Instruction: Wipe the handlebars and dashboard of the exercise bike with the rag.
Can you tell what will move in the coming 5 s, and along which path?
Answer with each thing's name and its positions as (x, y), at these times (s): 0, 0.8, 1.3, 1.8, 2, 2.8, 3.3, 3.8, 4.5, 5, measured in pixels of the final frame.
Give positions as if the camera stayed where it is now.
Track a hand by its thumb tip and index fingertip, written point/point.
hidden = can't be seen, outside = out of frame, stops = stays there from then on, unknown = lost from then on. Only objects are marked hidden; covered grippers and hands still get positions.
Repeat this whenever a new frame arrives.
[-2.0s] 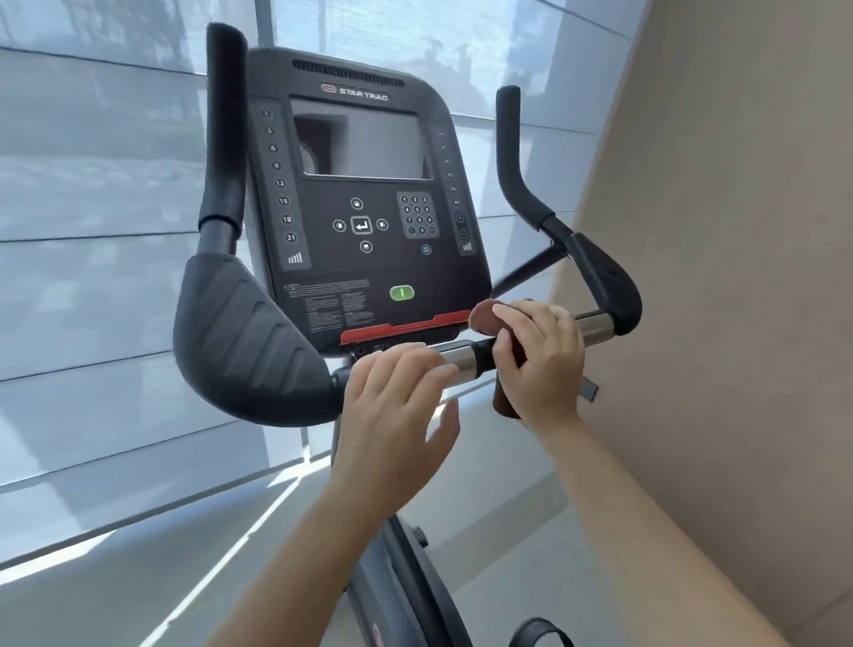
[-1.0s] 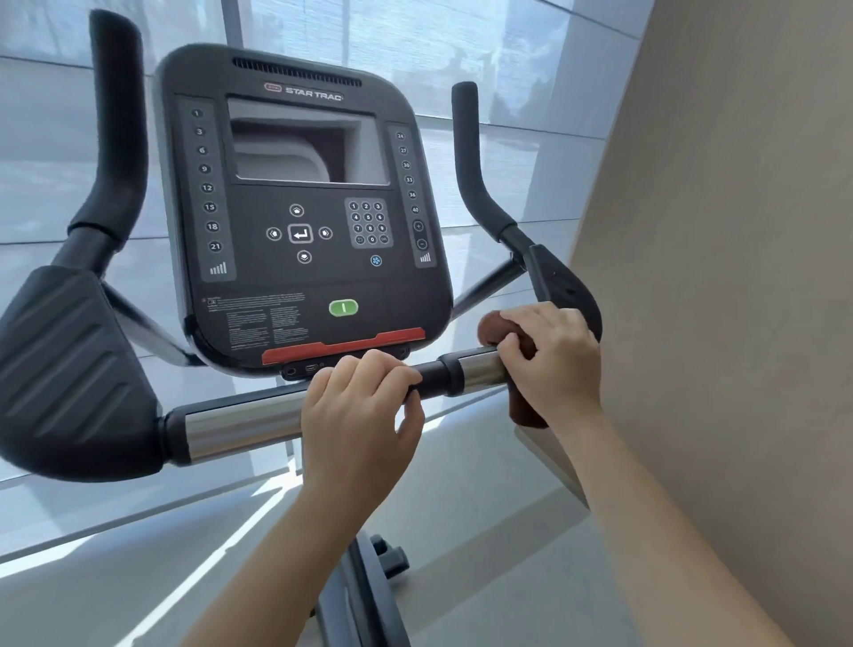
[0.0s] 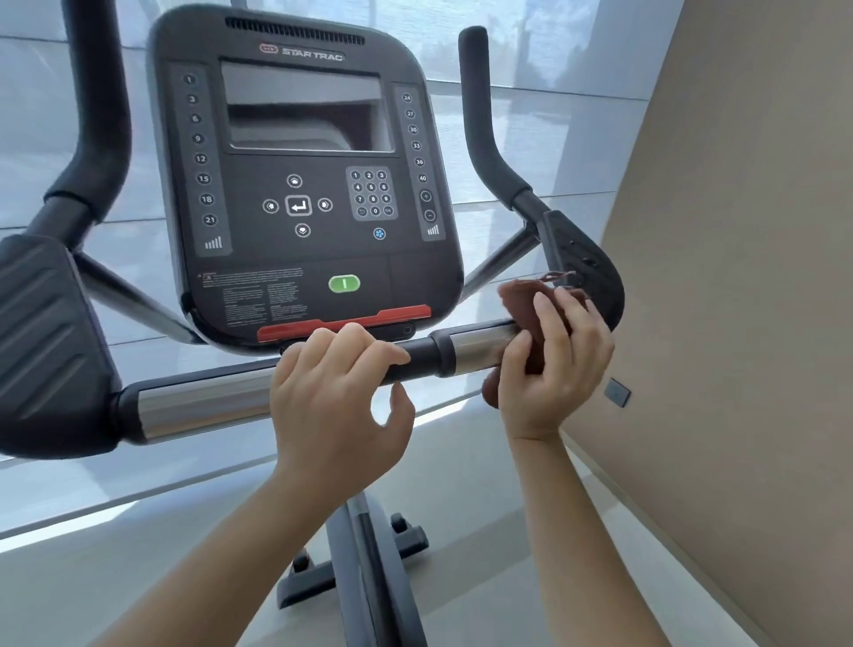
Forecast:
brown rag: (528, 334) (400, 373) (375, 375) (365, 454) (370, 601) hidden hidden hidden outside (721, 343)
left hand: (391, 377)/(391, 362) (290, 395)/(282, 358) (261, 419)/(249, 377) (231, 485)/(238, 425) (240, 596)/(258, 536) unknown
right hand: (534, 320)/(540, 292) (386, 346)/(383, 308) (368, 344)/(376, 306) (361, 431)/(368, 369) (372, 561)/(379, 489) unknown

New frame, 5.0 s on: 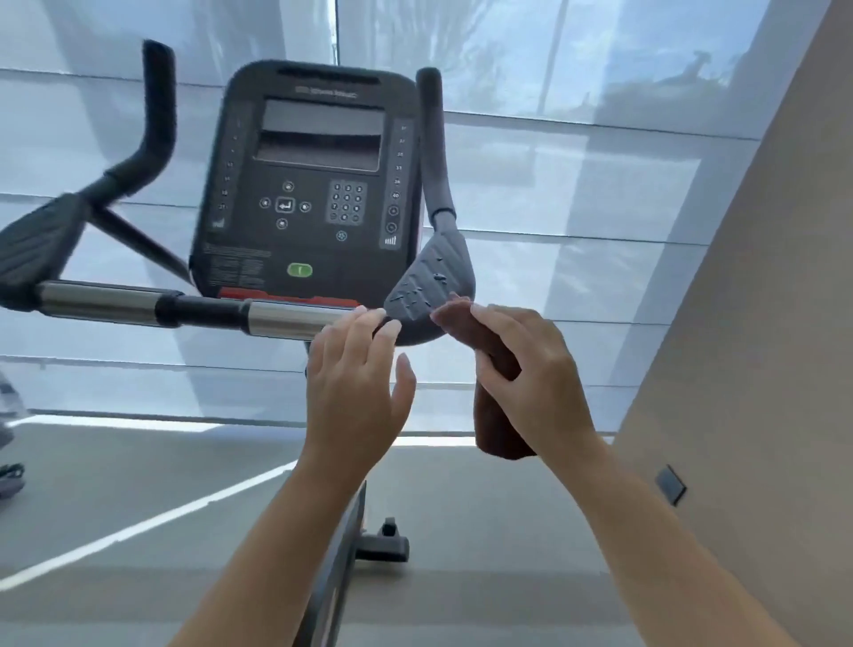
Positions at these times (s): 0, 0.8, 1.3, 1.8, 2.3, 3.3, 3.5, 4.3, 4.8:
brown rag: (496, 371) (437, 300) (433, 326) (451, 246) (450, 252) (425, 328) (425, 354) (458, 279) (473, 288)
left hand: (395, 351)/(387, 330) (377, 313)/(370, 305) (377, 320)/(369, 310) (375, 316)/(370, 308) (379, 312)/(370, 303) (360, 318)/(360, 304) (360, 322)/(360, 307) (359, 323)/(360, 312) (388, 325)/(363, 310)
right hand: (485, 353)/(477, 306) (422, 277)/(407, 250) (422, 312)/(398, 280) (442, 245)/(430, 217) (417, 243)/(407, 216) (395, 320)/(388, 288) (403, 358)/(395, 326) (426, 265)/(426, 232) (442, 284)/(432, 255)

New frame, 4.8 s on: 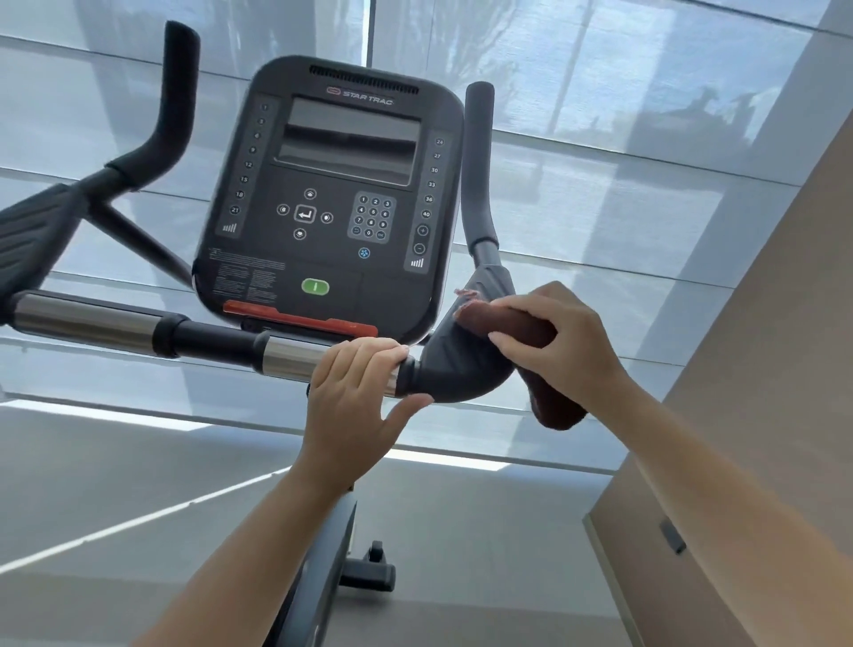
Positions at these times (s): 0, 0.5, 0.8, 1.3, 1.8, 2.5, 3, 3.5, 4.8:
brown rag: (530, 344) (523, 329) (499, 373) (500, 409) (568, 327) (516, 261) (508, 226) (506, 111) (486, 172)
left hand: (429, 379)/(397, 355) (432, 375)/(397, 356) (433, 377)/(397, 360) (429, 397)/(396, 362) (519, 309)/(493, 268) (539, 311)/(494, 262) (501, 267)/(487, 248) (484, 282)/(488, 268) (553, 297)/(501, 266)
right hand: (493, 334)/(486, 301) (506, 306)/(506, 278) (486, 350)/(507, 322) (473, 377)/(501, 340) (542, 311)/(553, 273) (493, 255)/(491, 231) (493, 213)/(498, 190) (497, 98)/(507, 73) (468, 174)/(468, 150)

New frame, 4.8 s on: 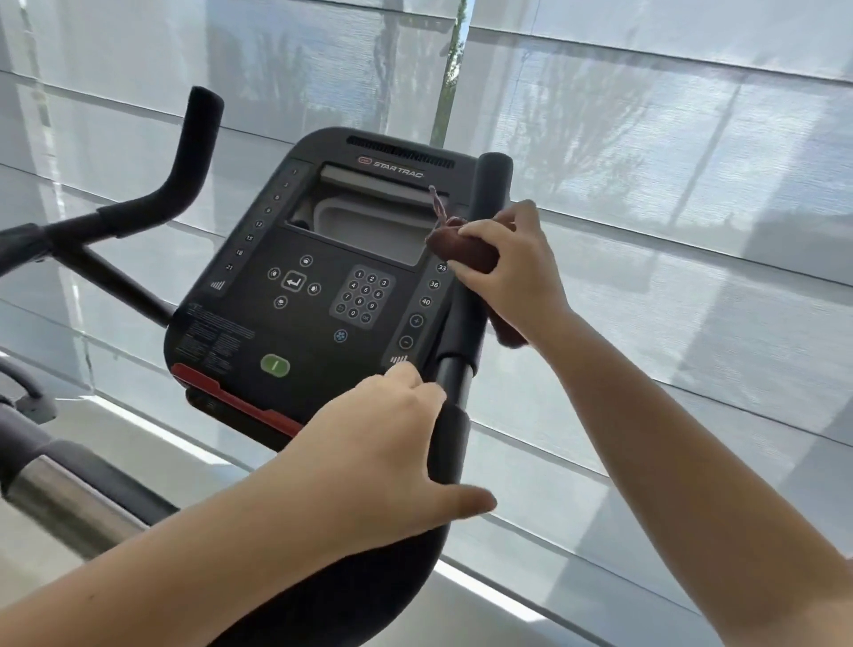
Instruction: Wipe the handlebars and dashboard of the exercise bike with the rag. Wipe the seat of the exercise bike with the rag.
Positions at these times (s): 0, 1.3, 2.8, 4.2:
brown rag: (480, 264) (480, 265) (493, 342) hidden
left hand: (503, 494)/(453, 406) (475, 493)/(459, 375) (476, 494)/(457, 379) unknown
right hand: (452, 263)/(460, 233) (437, 270)/(450, 251) (471, 313)/(483, 290) unknown

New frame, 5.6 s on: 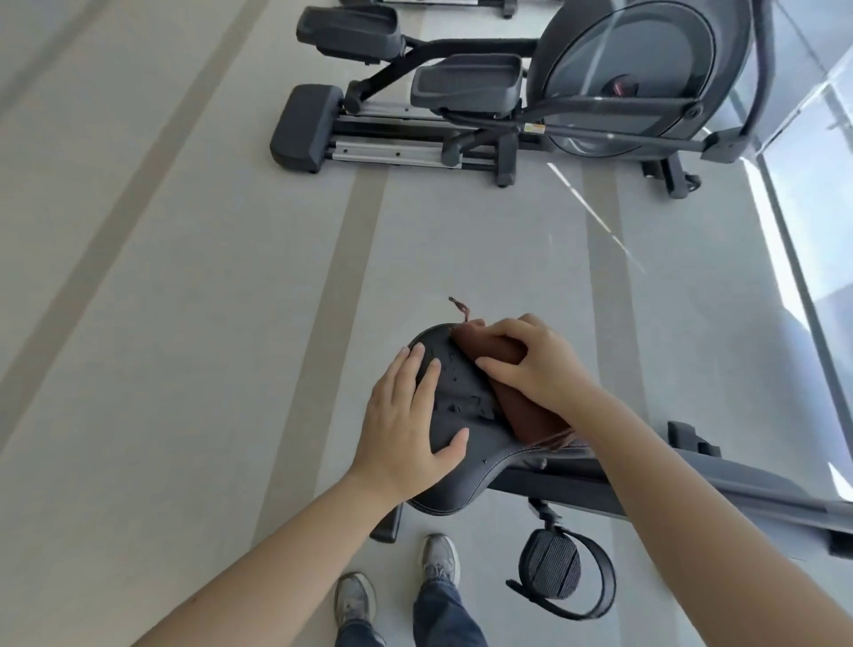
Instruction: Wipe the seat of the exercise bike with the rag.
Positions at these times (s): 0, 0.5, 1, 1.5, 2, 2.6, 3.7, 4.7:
brown rag: (513, 383) (504, 359) (510, 356) (620, 435) (525, 464) (581, 448) (478, 472) (483, 475)
left hand: (462, 425)/(433, 368) (459, 427)/(434, 363) (458, 426)/(435, 364) (458, 427)/(435, 365) (459, 435)/(436, 366) (449, 420)/(468, 365) (452, 405)/(479, 387) (448, 403)/(479, 387)
right hand: (479, 362)/(476, 335) (469, 338)/(463, 314) (474, 336)/(473, 316) (580, 411)/(566, 387) (523, 435)/(551, 410) (600, 422)/(632, 423) (489, 440)/(523, 445) (506, 449)/(536, 456)

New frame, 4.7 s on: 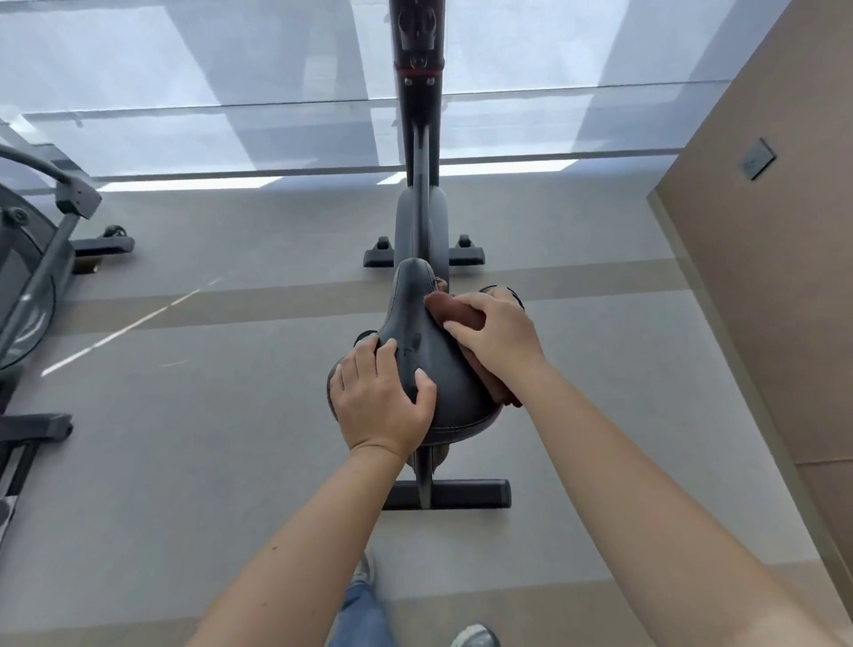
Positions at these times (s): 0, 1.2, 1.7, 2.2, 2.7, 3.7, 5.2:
brown rag: (469, 339) (402, 350) (363, 366) (338, 387) (410, 376) (415, 394) (467, 356)
left hand: (418, 372)/(393, 355) (354, 412)/(358, 361) (301, 421)/(308, 392) (276, 409)/(282, 385) (325, 409)/(335, 366) (363, 405)/(382, 334) (402, 361)/(428, 309)
right hand: (446, 320)/(446, 299) (384, 321)/(404, 300) (341, 338)/(362, 319) (305, 366)/(325, 349) (403, 338)/(422, 318) (405, 364)/(422, 340) (462, 339)/(485, 312)

